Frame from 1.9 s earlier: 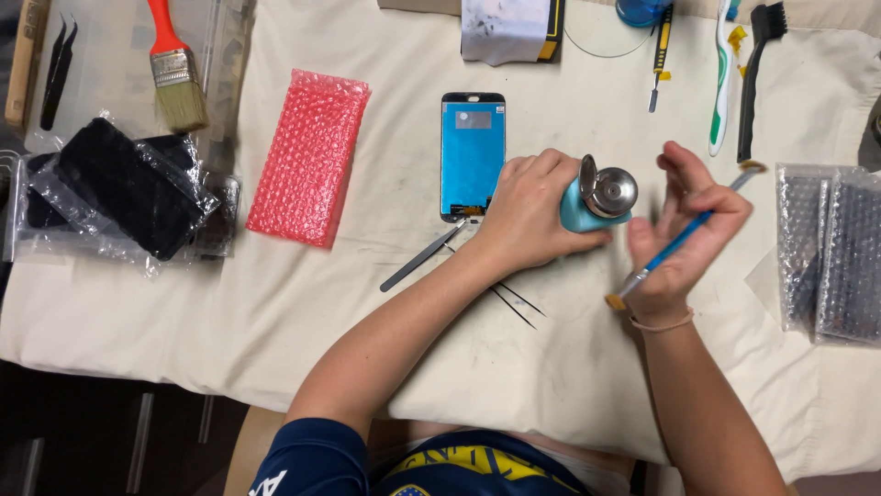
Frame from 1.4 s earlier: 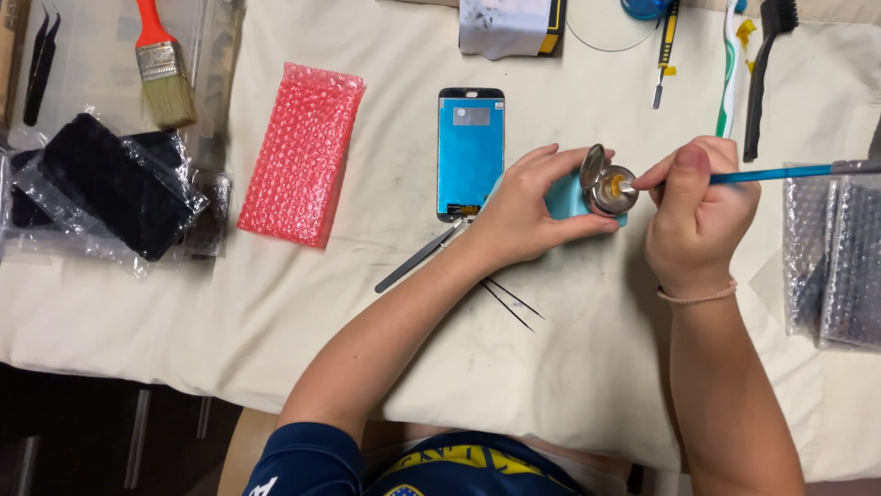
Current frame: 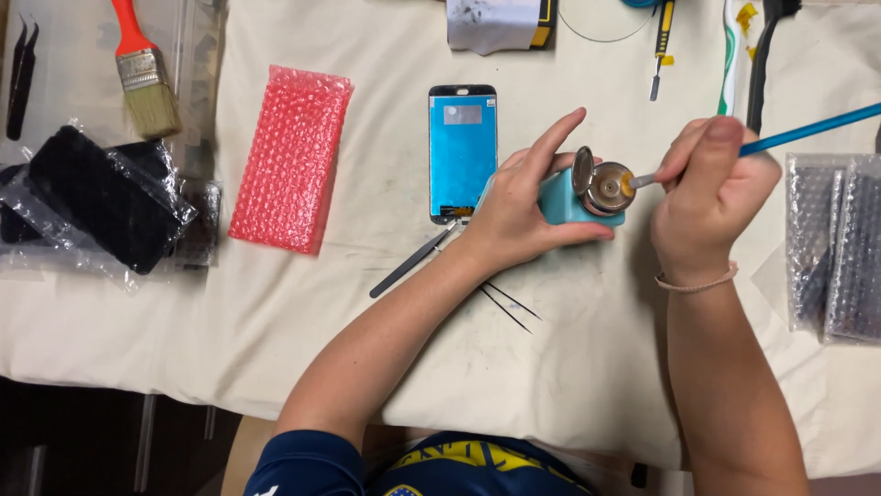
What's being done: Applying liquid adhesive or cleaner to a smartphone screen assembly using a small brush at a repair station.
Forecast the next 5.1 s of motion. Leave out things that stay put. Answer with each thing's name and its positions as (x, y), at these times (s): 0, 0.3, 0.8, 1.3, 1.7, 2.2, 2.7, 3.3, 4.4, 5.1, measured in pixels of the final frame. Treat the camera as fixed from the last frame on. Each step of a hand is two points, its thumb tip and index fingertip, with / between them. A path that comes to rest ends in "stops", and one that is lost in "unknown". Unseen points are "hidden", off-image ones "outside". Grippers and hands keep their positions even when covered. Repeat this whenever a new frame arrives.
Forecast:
blue double-ended brush: (785, 136) (745, 144) (755, 131) (800, 152) (664, 216) (633, 211) (636, 212) (756, 192) hidden (632, 235)
turquoise plastic bottle: (569, 198) (569, 207) (568, 199) (569, 200) (571, 202) (563, 197) (563, 199) (580, 197) (575, 168) (569, 157)
metal pump cap with tube: (607, 187) (603, 191) (609, 187) (608, 187) (607, 192) (599, 181) (599, 192) (678, 147) (657, 97) (657, 97)
left hand: (613, 242)/(582, 115) (611, 239)/(602, 159) (612, 240)/(592, 129) (611, 239)/(588, 124) (604, 235)/(574, 98) (585, 209)/(553, 113) (595, 229)/(571, 101) (607, 237)/(583, 112) (581, 198)/(581, 139) (571, 183)/(569, 133)
right hand: (728, 120)/(662, 184) (668, 141)/(630, 190) (672, 130)/(639, 180) (685, 117)/(669, 146) (602, 228)/(656, 192) (593, 208)/(642, 186) (588, 211)/(638, 187) (663, 176)/(754, 151) (843, 95)/(807, 82) (624, 244)/(630, 231)

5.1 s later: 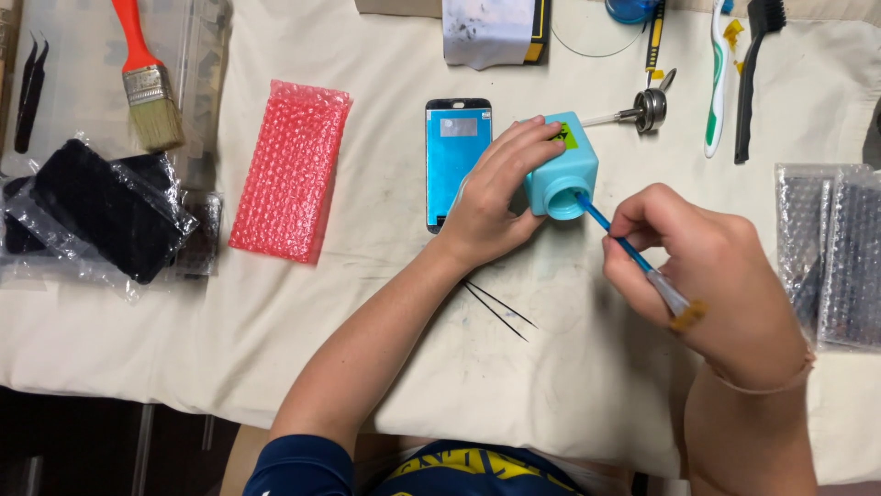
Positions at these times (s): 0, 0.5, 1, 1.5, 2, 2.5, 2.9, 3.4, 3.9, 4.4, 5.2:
blue double-ended brush: (622, 244) (599, 233) (642, 219) (644, 191) (643, 187) (668, 189) (717, 139) (676, 147) (683, 163) (799, 154) (775, 153)
turquoise plastic bottle: (560, 168) (565, 171) (556, 166) (559, 175) (558, 177) (557, 179) (559, 182) (560, 182) (560, 182) (618, 177) (627, 180)
left hand: (563, 194)/(560, 145) (557, 193)/(565, 151) (563, 194)/(553, 136) (578, 206)/(555, 142) (578, 205)/(556, 144) (579, 206)/(557, 146) (580, 208)/(560, 148) (580, 207)/(562, 154) (571, 202)/(561, 152) (624, 211)/(615, 143) (416, 185)/(425, 104)
right hand: (615, 253)/(620, 240) (588, 235)/(597, 234) (626, 216)/(624, 194) (618, 178)/(633, 191) (618, 169)/(619, 167) (655, 167)/(634, 187) (750, 111)/(702, 144) (718, 116)/(675, 145) (725, 146)/(675, 165) outside/(815, 156) (790, 132)/(769, 140)

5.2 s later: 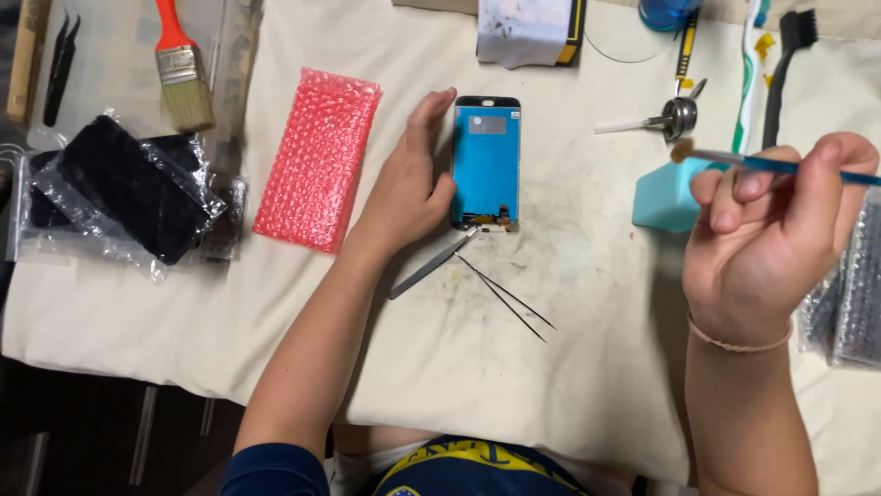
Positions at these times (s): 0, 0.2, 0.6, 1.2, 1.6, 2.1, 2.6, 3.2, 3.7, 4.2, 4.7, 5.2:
blue double-ended brush: (819, 171) (737, 181) (692, 198) (683, 187) (614, 208) (598, 225) (611, 210) (611, 207) (611, 205) (620, 196) (605, 188) (602, 193)
blue-backed phone screen assembly: (486, 161) (487, 164) (481, 192) (471, 197) stops
left hand: (447, 183)/(464, 103) (449, 206)/(474, 145) (497, 237)/(454, 199) (504, 243)/(526, 210) (497, 238)/(519, 217) (490, 229)/(511, 211) (485, 241)/(513, 225) stops
right hand: (836, 151)/(813, 158) (742, 171)/(717, 149) (626, 181)/(608, 173) (610, 183)/(595, 194) (552, 205)/(544, 219) (541, 213)/(537, 226) (551, 203)/(543, 219) (552, 205)/(543, 222) (551, 193)/(544, 208) (559, 185)/(548, 200) (549, 177)/(540, 189) (539, 179)/(532, 189)

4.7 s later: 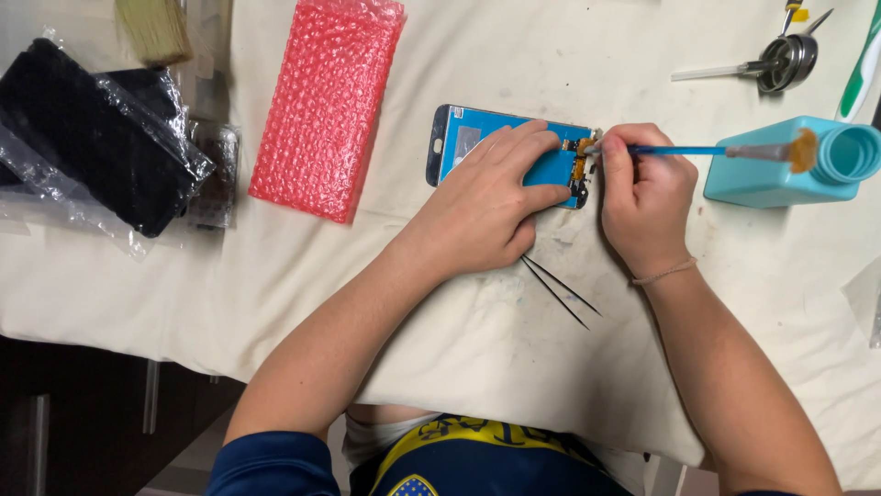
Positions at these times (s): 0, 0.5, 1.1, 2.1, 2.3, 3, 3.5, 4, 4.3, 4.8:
blue double-ended brush: (688, 150) (684, 156) (703, 153) (738, 133) (776, 140) (710, 134) (682, 86) (653, 96) (716, 93) (737, 142)
left hand: (524, 213)/(565, 195) (526, 215)/(561, 198) (531, 232)/(563, 198) (532, 227)/(553, 207) (531, 227)/(553, 209) (531, 225)/(557, 206) (529, 226)/(556, 207) (527, 230)/(558, 202) (527, 229)/(559, 205) (527, 215)/(556, 185)
right hand: (615, 133)/(600, 147) (602, 134)/(591, 147) (631, 125)/(615, 144) (662, 123)/(641, 143) (692, 120)/(671, 138) (635, 121)/(615, 144) (608, 97)/(596, 115) (587, 88)/(574, 110) (635, 86)/(611, 109) (666, 108)/(638, 123)

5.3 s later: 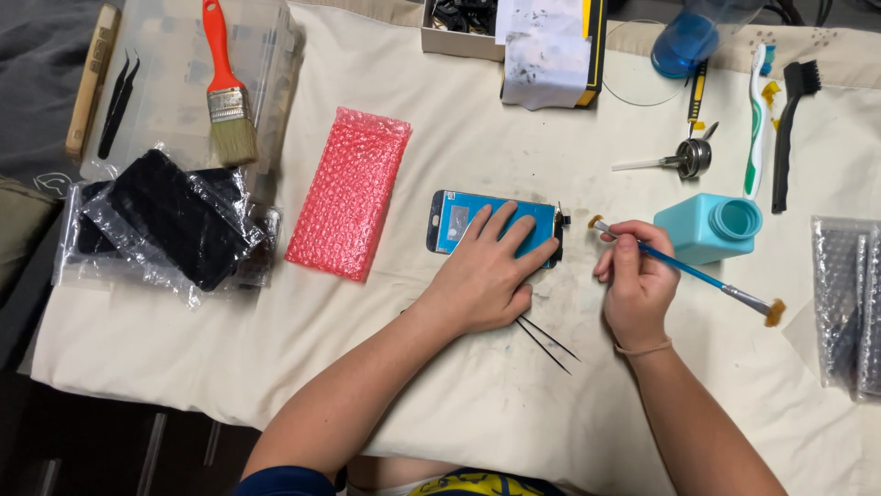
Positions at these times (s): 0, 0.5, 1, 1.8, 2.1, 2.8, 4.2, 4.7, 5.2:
blue double-ended brush: (681, 266) (659, 240) (628, 238) (628, 232) (629, 230) (633, 237) (635, 226) (637, 227) (681, 223)
left hand: (521, 286)/(554, 243) (521, 308)/(558, 259) (522, 320)/(560, 270) (522, 319)/(563, 268) (521, 318)/(563, 267) (523, 317)/(565, 265) (526, 314)/(563, 262) stops
right hand: (625, 235)/(615, 233) (596, 240)/(588, 243) (578, 242)/(566, 244) (579, 244)/(566, 248) (580, 237)/(566, 243) (582, 238)/(567, 241) (584, 222)/(569, 225) (590, 217)/(575, 218) (619, 218)/(606, 224)

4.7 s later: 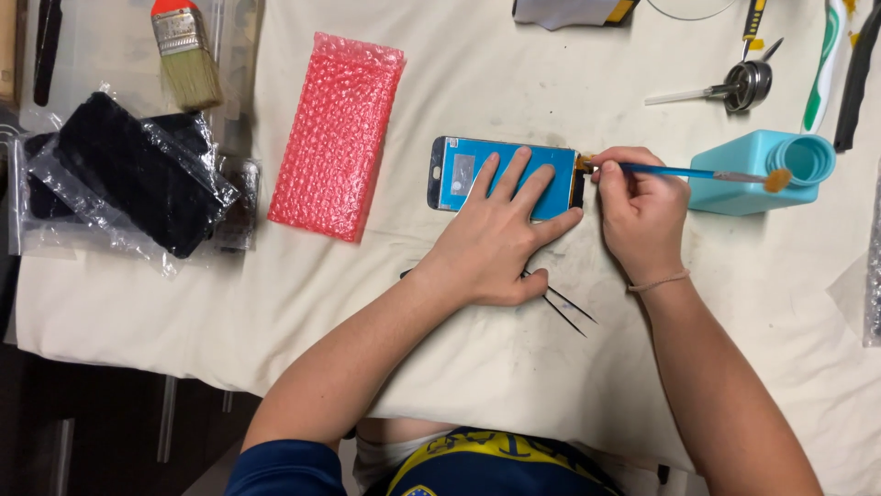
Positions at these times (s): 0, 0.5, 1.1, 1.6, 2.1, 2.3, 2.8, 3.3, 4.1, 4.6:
blue double-ended brush: (672, 171) (726, 165) (672, 174) (668, 187) (658, 197) (719, 224) (790, 241) (733, 178) (845, 230) hidden
blue-backed phone screen assembly: (502, 178) (503, 177) (502, 177) (503, 177) (504, 179) (504, 179) (510, 181) (541, 162) (551, 182) (548, 181)
left hand: (537, 274)/(579, 215) (543, 272)/(580, 213) (541, 293)/(582, 219) (536, 296)/(579, 228) (536, 287)/(577, 229) (515, 233)/(568, 201) (461, 218)/(491, 168) (535, 231)/(506, 151) (533, 255)/(517, 156) (529, 253)/(515, 154)
right hand: (615, 160)/(598, 162) (650, 160)/(634, 168) (609, 179)/(594, 186) (609, 198)/(590, 205) (607, 211)/(588, 215) (633, 205)/(615, 213) (721, 199)/(688, 184) (665, 169)/(632, 174) (769, 250)/outside unknown

